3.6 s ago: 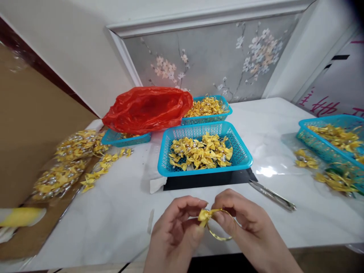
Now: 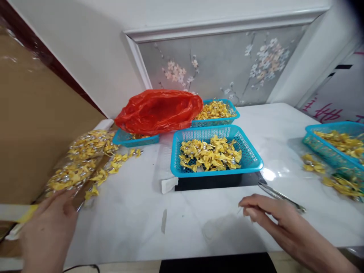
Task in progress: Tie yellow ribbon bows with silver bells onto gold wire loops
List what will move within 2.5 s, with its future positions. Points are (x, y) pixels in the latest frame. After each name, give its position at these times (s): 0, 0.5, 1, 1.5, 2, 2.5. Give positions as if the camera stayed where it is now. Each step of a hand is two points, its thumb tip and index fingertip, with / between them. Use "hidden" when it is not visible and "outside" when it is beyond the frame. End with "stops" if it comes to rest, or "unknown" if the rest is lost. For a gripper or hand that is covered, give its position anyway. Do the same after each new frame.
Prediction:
needle with yellow thread: (241, 210) (236, 210) (253, 208) (244, 202) (241, 204) (219, 228)
right hand: (244, 210)/(238, 214) (240, 208)/(234, 213) (258, 208)/(251, 212) (253, 197)/(246, 204) (214, 225)/(214, 236) (227, 220)/(232, 232)

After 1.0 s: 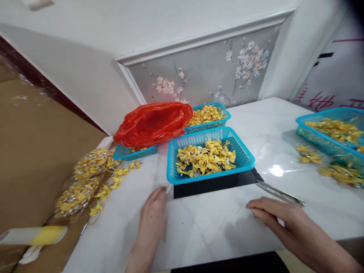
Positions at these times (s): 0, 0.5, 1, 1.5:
needle with yellow thread: (249, 209) (241, 204) (239, 207) (213, 234)
left hand: (167, 191)/(166, 189) (164, 187)/(165, 191) (174, 190)/(173, 191) (215, 238)/(213, 221)
right hand: (253, 209)/(247, 214) (249, 199)/(243, 206) (214, 232)/(215, 242) (221, 225)/(225, 237)

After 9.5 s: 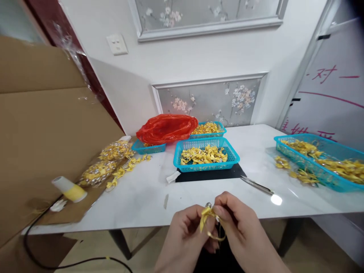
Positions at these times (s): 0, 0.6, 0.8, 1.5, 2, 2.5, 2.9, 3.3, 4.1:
yellow bow with bell and gold loop: (206, 215) (208, 200) (210, 187) (209, 186) (212, 189) (211, 190) (212, 193) (210, 190) (216, 198)
needle with yellow thread: hidden (218, 187) (217, 175) (222, 194) (226, 196) (231, 197) (227, 195) (223, 193) hidden
left hand: (218, 215)/(215, 235) (210, 204)/(209, 191) (211, 182)/(211, 184) (210, 185)/(208, 187) (215, 190)/(214, 192) (204, 195)/(211, 189) (208, 197)/(212, 191) (209, 190)/(206, 189) (209, 207)/(220, 198)
right hand: (217, 203)/(217, 219) (219, 194)/(218, 203) (216, 182)/(216, 189) (222, 177)/(218, 187) (217, 190)/(216, 193) (233, 185)/(228, 182) (217, 200)/(214, 200) (220, 207)/(216, 211) (223, 194)/(220, 205)

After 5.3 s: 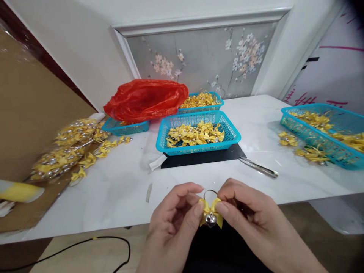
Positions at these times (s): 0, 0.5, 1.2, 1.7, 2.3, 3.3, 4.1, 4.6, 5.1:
yellow bow with bell and gold loop: (210, 212) (212, 215) (211, 217) (210, 209) (206, 211) (210, 207) (186, 197) (180, 197) (193, 199)
left hand: (202, 200)/(200, 193) (209, 221)/(215, 219) (212, 225)/(217, 219) (203, 217)/(215, 217) (202, 212)/(207, 214) (200, 211)/(210, 213) (192, 209)/(183, 199) (188, 210)/(185, 184) (193, 205)/(186, 199)
right hand: (216, 200)/(219, 217) (219, 203)/(221, 218) (218, 205)/(218, 219) (221, 217)/(214, 217) (218, 220)/(209, 220) (219, 224)/(217, 220) (227, 202)/(215, 211) (208, 205)/(197, 209) (220, 202)/(201, 214)

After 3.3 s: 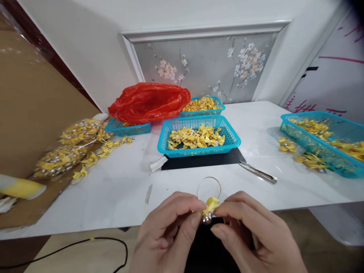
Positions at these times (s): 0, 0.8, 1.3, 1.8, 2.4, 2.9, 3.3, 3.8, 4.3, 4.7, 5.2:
yellow bow with bell and gold loop: (209, 209) (186, 198) (181, 197) (193, 199) (206, 207) (209, 207) stops
needle with yellow thread: hidden hidden hidden hidden hidden (218, 209) (218, 214) (218, 219) (217, 225) (218, 226) hidden
left hand: (200, 212)/(210, 214) (192, 210)/(184, 199) (188, 211)/(186, 186) (194, 205)/(186, 200) (199, 200)/(204, 201) (206, 204)/(209, 208) (203, 201)/(207, 211) (205, 204)/(209, 216) (206, 207)/(210, 213) (207, 208)/(210, 215) (206, 207)/(208, 213)
right hand: (218, 225)/(216, 221) (226, 203)/(214, 212) (208, 205)/(197, 209) (219, 203)/(200, 215) (218, 204)/(203, 209) (217, 210)/(207, 210) (221, 210)/(206, 209) (223, 209)/(207, 211) (220, 211)/(208, 214) (219, 214)/(206, 216) (219, 215)/(206, 216)

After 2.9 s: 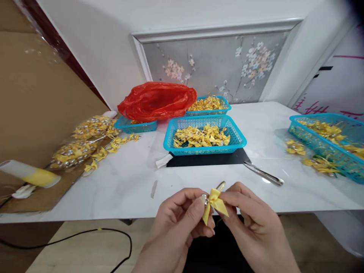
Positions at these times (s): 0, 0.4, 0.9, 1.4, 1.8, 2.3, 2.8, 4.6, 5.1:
yellow bow with bell and gold loop: (213, 202) (212, 203) (212, 205) (214, 204) (213, 204) (212, 203) (213, 204) (199, 209) (180, 185)
needle with yellow thread: (222, 205) (221, 209) (221, 214) (221, 220) (221, 220) hidden hidden hidden hidden
left hand: (211, 198)/(212, 202) (207, 196)/(210, 206) (209, 198)/(212, 210) (210, 202)/(214, 208) (211, 202)/(214, 210) (210, 202)/(212, 207) (210, 202)/(213, 210) (205, 210)/(211, 205) (185, 189)/(185, 184)
right hand: (221, 206)/(211, 204) (224, 206)/(210, 203) (227, 205)/(211, 206) (223, 206)/(211, 208) (222, 210)/(210, 210) (222, 211)/(210, 210) (222, 210)/(211, 211) (214, 212)/(200, 217) unknown

